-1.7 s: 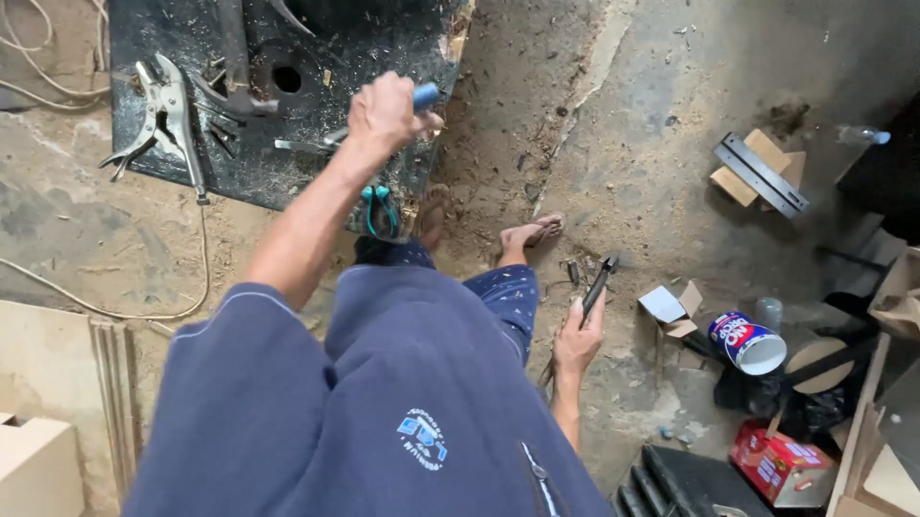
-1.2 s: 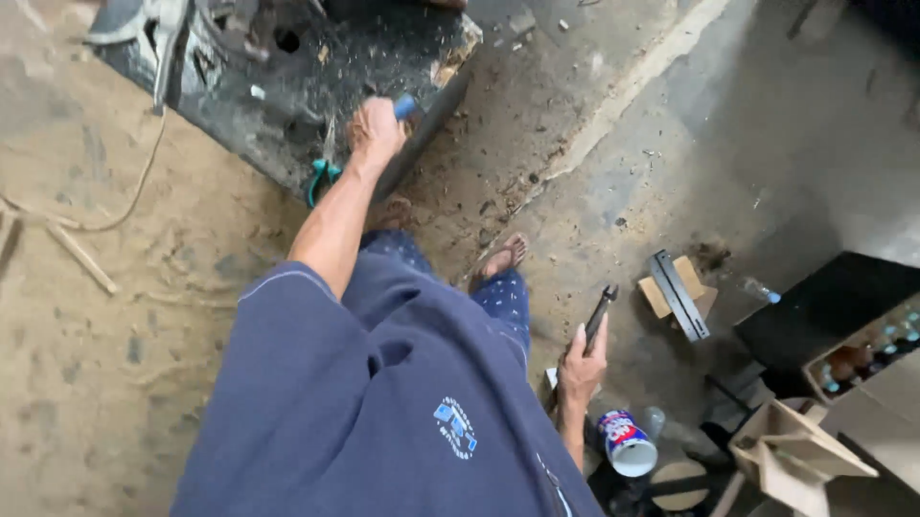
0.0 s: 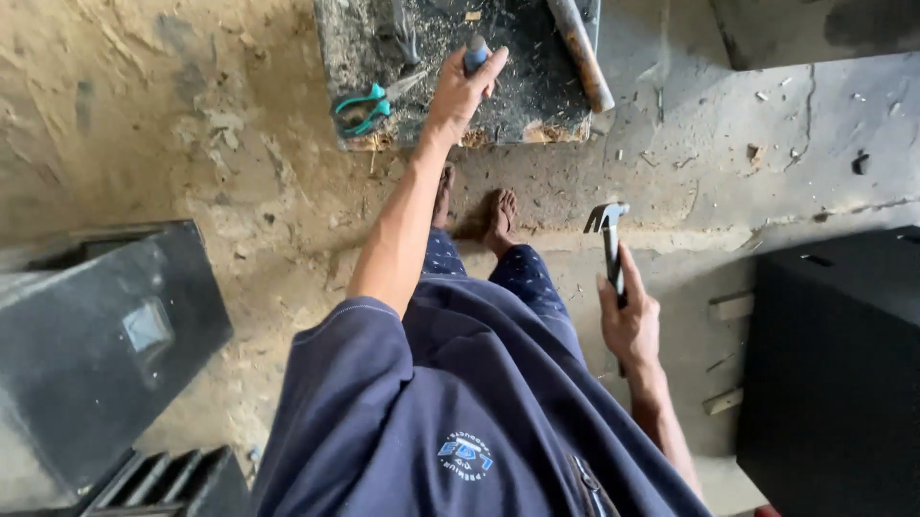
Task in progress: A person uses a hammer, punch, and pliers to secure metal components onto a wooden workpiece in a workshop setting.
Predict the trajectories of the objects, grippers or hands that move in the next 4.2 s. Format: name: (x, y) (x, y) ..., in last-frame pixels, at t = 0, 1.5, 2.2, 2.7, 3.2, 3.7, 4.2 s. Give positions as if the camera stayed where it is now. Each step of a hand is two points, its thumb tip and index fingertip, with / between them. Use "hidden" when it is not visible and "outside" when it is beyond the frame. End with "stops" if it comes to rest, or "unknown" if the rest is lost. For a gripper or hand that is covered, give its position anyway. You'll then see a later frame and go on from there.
blue-handled chisel: (474, 59) (484, 73) (483, 65) (476, 87) (474, 79) (478, 80) (482, 77)
black-handled claw hammer: (612, 258) hidden hidden (577, 177) (583, 189) (578, 168) (544, 62)
left hand: (501, 59)/(491, 74) (506, 63)/(498, 90) (504, 51)/(504, 70) (509, 66)/(490, 105) (504, 67)/(492, 99) (507, 71)/(496, 100) (507, 78)/(493, 104)

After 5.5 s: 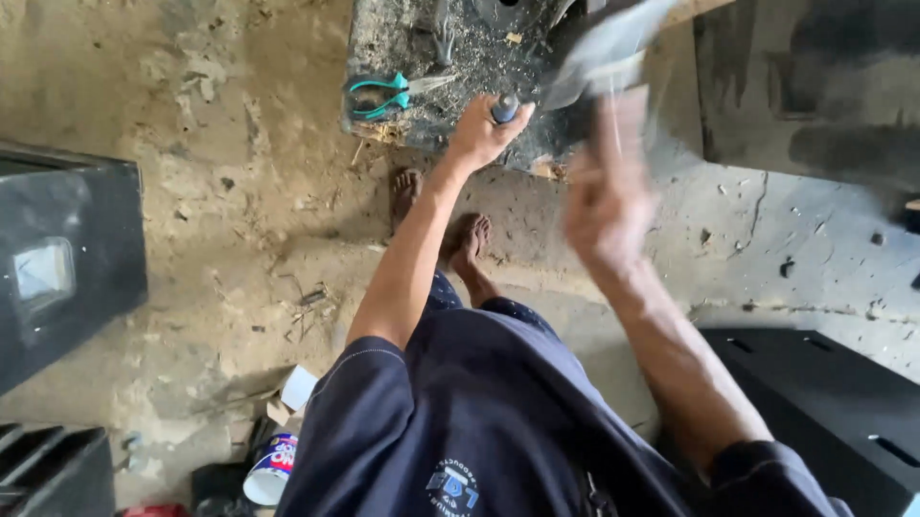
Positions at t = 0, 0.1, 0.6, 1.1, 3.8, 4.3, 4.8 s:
blue-handled chisel: (502, 111) (501, 112) (509, 63) (483, 69) (531, 74) (550, 79) (512, 2)
black-handled claw hammer: (609, 93) (543, 140) (645, 182) (629, 76) hidden (739, 113) (691, 143)
left hand: (533, 113)/(523, 128) (523, 116)/(515, 126) (529, 71)/(521, 86) (511, 72)/(505, 89) (542, 84)/(526, 95) (554, 86)/(539, 98) (467, 36)/(474, 21)
right hand: (566, 161)/(572, 165) (544, 174)/(549, 122) (628, 209)/(663, 164) (619, 97)/(623, 46) unknown

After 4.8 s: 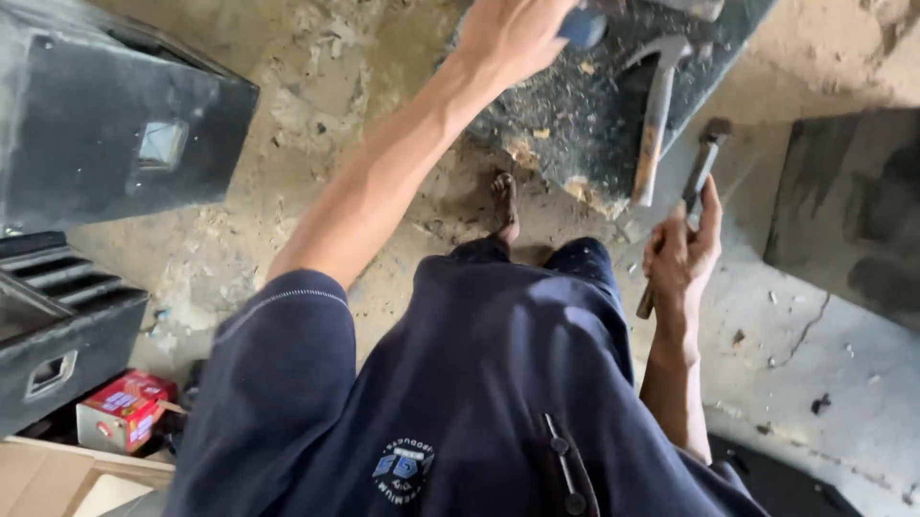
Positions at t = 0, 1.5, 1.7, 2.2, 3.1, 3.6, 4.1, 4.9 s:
blue-handled chisel: (578, 26) (557, 93) (548, 104) (536, 112) (535, 128) (544, 129) (542, 125) (565, 80)
black-handled claw hammer: (694, 187) (607, 268) (577, 244) (574, 196) (592, 84) (561, 140) (608, 77) (636, 122)
left hand: (534, 44)/(543, 32) (585, 101)/(563, 122) (576, 112)/(556, 130) (566, 120)/(552, 135) (563, 130)/(554, 145) (564, 138)/(561, 136) (569, 135)/(548, 144) (583, 92)/(571, 107)
right hand: (676, 207)/(703, 176) (594, 287)/(620, 259) (566, 266)/(590, 235) (556, 224)/(585, 189) (575, 156)/(605, 106) (567, 189)/(586, 142) (578, 147)/(607, 103) (609, 162)/(646, 125)

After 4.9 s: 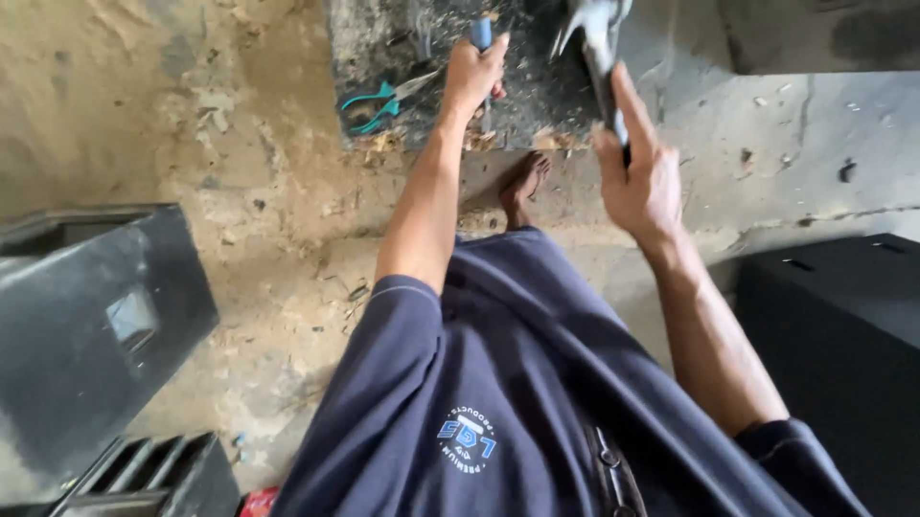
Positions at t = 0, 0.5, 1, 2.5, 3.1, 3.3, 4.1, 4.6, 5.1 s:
blue-handled chisel: (483, 43) (469, 78) (488, 130) (556, 183) (566, 162) (565, 185) (568, 172) (565, 170) (558, 168)
black-handled claw hammer: (605, 79) (614, 165) (631, 154) (614, 217) (606, 221) (608, 220) (571, 221) (638, 228) (585, 211)
left hand: (508, 44)/(504, 66) (494, 78)/(483, 103) (479, 145)/(485, 129) (554, 184)/(550, 176) (570, 176)/(560, 160) (563, 188)/(560, 175) (568, 178)/(565, 166) (561, 182)/(558, 168) (555, 175)/(550, 162)
right hand: (598, 134)/(619, 77) (604, 197)/(624, 152) (614, 183)/(638, 135) (604, 235)/(631, 204) (592, 247)/(623, 213) (591, 245)/(624, 210) (585, 246)/(616, 227) (585, 237)/(628, 212) (572, 236)/(605, 205)

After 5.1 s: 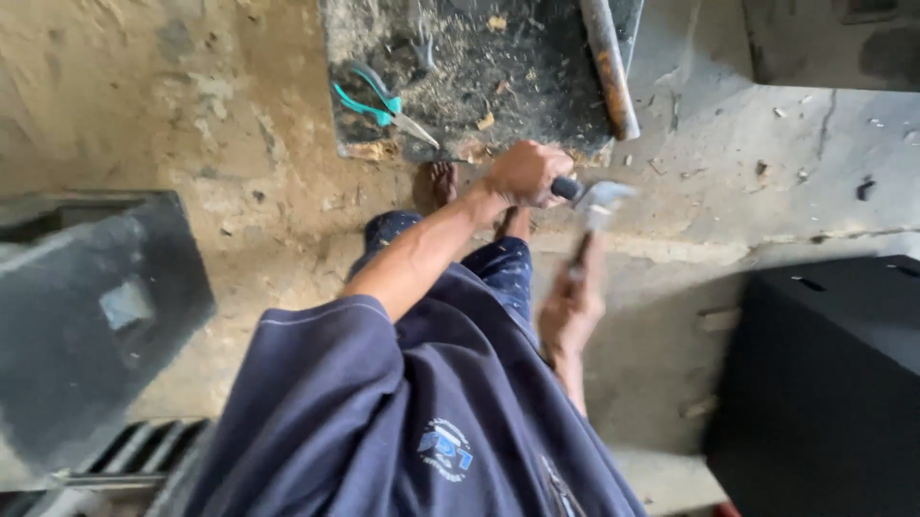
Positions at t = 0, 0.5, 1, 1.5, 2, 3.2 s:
blue-handled chisel: (562, 187) (565, 182) (571, 178) (502, 244) (485, 79) (491, 103)
black-handled claw hammer: (586, 241) (677, 262) (631, 268) (635, 294) (627, 259) (545, 83)
left hand: (558, 194)/(553, 181) (558, 191)/(553, 183) (561, 176)/(558, 169) (523, 221)/(528, 209) (511, 92)/(493, 110) (517, 101)/(501, 121)
right hand: (572, 266)/(608, 237) (650, 277)/(699, 267) (610, 289)/(647, 273) (613, 314)/(650, 300) (602, 288)/(643, 260) (565, 135)/(555, 82)

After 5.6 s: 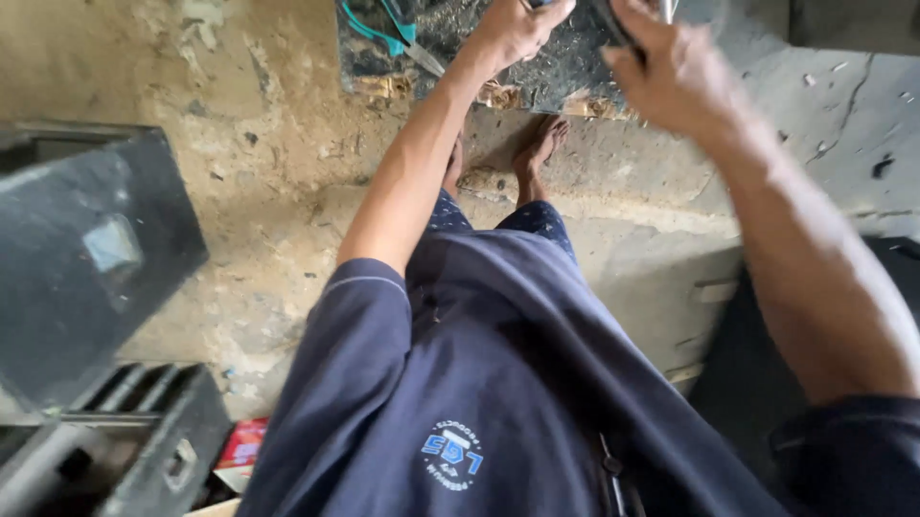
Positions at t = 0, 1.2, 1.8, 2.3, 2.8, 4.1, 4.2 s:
blue-handled chisel: (536, 4) (516, 5) (487, 169) (495, 79) (487, 73) (505, 91) (512, 93)
black-handled claw hammer: (627, 22) hidden (676, 116) (628, 194) (641, 218) (605, 226) (602, 224)
left hand: (565, 5)/outside (546, 1)/outside (503, 166)/(499, 162) (469, 68)/(474, 81) (470, 73)/(472, 74) (489, 85)/(488, 87) (492, 85)/(490, 89)
right hand: (612, 43)/outside (610, 24)/outside (662, 137)/(699, 83) (609, 222)/(641, 177) (619, 238)/(657, 199) (586, 243)/(619, 202) (585, 242)/(616, 199)

